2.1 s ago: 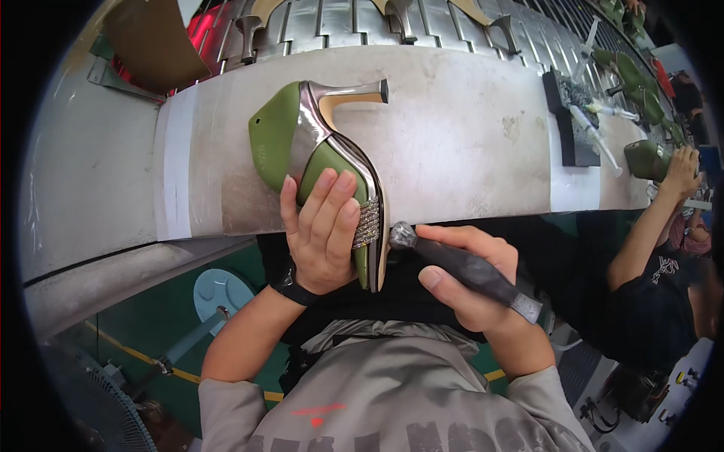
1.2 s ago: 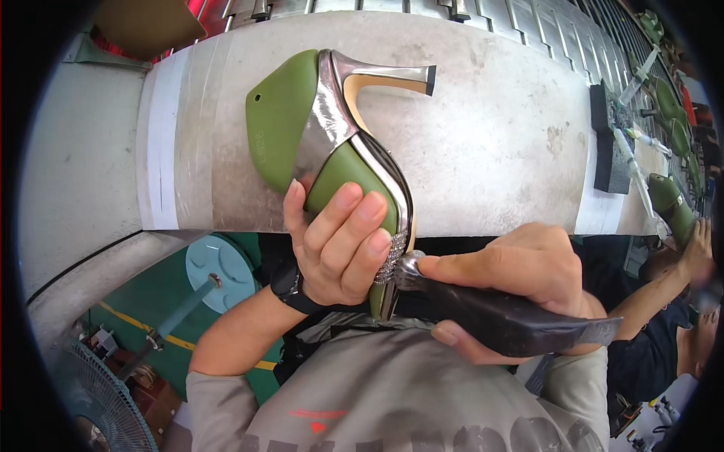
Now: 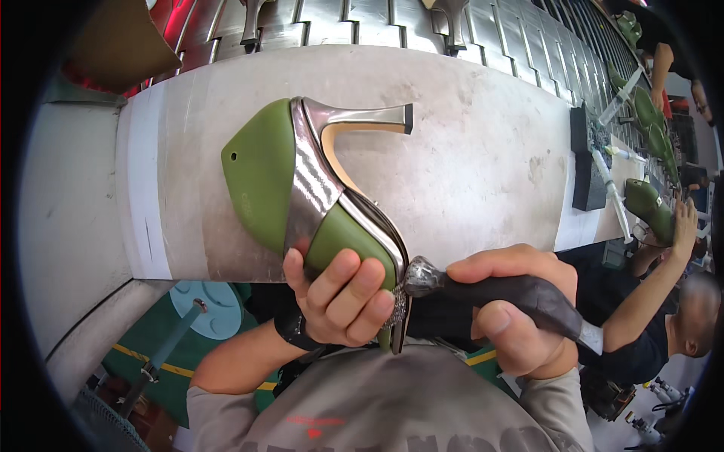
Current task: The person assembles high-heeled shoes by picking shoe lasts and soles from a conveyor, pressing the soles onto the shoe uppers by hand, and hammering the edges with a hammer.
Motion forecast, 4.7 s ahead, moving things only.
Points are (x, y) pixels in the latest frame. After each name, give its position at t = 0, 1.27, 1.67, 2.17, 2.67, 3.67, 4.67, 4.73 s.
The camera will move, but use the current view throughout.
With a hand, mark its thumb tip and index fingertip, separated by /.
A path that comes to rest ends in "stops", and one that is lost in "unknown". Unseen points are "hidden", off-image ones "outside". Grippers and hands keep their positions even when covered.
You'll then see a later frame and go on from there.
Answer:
green last with assembled silver high-heeled sandal: (322, 203) (332, 230) (336, 224) (337, 229) (333, 224) (343, 221) (366, 328) (375, 319)
cobbler's hammer: (509, 294) (433, 141) (398, 89) (426, 114) (604, 335) (468, 335) (468, 183) (468, 183)
left hand: (379, 288)/(387, 287) (274, 166)/(278, 102) (289, 156)/(307, 117) (287, 158)/(300, 119) (337, 229)/(337, 191) (343, 201)/(342, 186) (245, 401)/(247, 336) (228, 392)/(218, 310)
right hand: (469, 309)/(457, 266) (430, 82)/(392, 126) (376, 36)/(364, 97) (368, 93)/(368, 142) (611, 336)/(577, 279) (423, 338)/(414, 300) (482, 245)/(404, 244) (489, 255)/(418, 242)

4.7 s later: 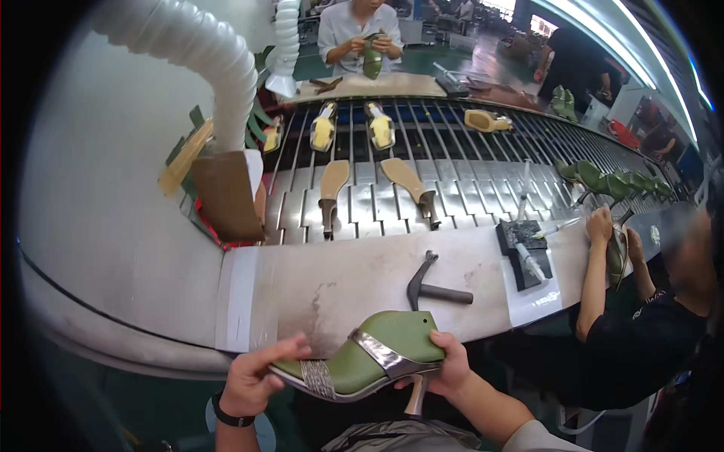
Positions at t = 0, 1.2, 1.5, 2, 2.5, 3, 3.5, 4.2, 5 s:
green last with assembled silver high-heeled sandal: (371, 359) (471, 181) stops
green last with silver upper and glued bottom: (380, 127) (380, 127) (374, 129) (364, 141) (297, 309) stops
tan sole with metallic high heel: (411, 186) (409, 183) (411, 210) (413, 174) (389, 239) (386, 269) (382, 256) (382, 256) (365, 320)
left hand: (285, 375)/(293, 339) (339, 258)/(335, 248) (380, 146)/(350, 129) (366, 156)/(349, 145) (265, 365)/(236, 336) outside outside (296, 444)/outside (387, 371)/(395, 355)
right hand: (437, 326)/(395, 327) (420, 195)/(428, 199) (423, 197)/(424, 187) (409, 197)/(418, 183) (380, 245)/(380, 238) (384, 302)/(386, 283) (398, 429)/(407, 426) (378, 265)/(375, 258) (418, 329)/(415, 333)

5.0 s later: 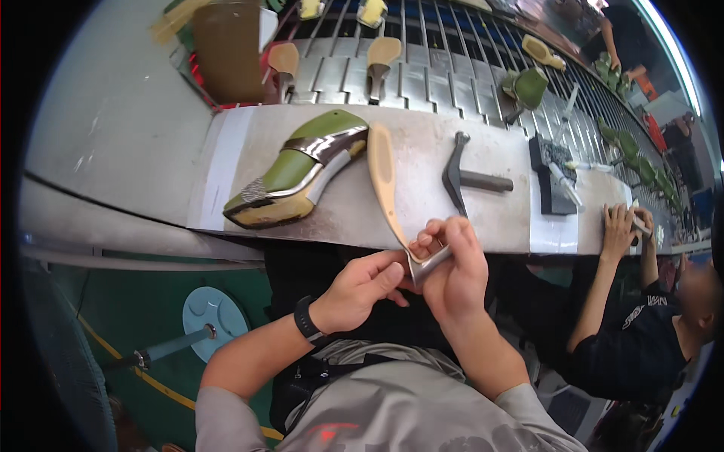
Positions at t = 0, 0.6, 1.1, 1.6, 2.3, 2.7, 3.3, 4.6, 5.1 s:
green last with silver upper and glued bottom: (300, 172) (300, 172) (300, 172) (300, 172) (300, 172) (300, 172) (259, 195) (298, 148) (345, 171)
tan sole with metallic high heel: (388, 198) (420, 218) (415, 217) (419, 217) (414, 219) (412, 213) (450, 138) (427, 191) (470, 288)
left hand: (404, 266)/(413, 250) (415, 287)/(410, 277) (413, 289)/(392, 284) (408, 284)/(396, 279) (408, 283)/(401, 282) (405, 266)/(403, 273) (214, 193)/(204, 168) (227, 66)/(279, 42) (281, 73)/(353, 56)
right hand: (452, 220)/(447, 224) (429, 276)/(417, 269) (422, 282)/(423, 277) (428, 281)/(439, 279) (423, 273)/(414, 275) (401, 299)/(400, 276) (448, 161)/(459, 136) (465, 248)/(461, 252) (453, 296)/(416, 292)

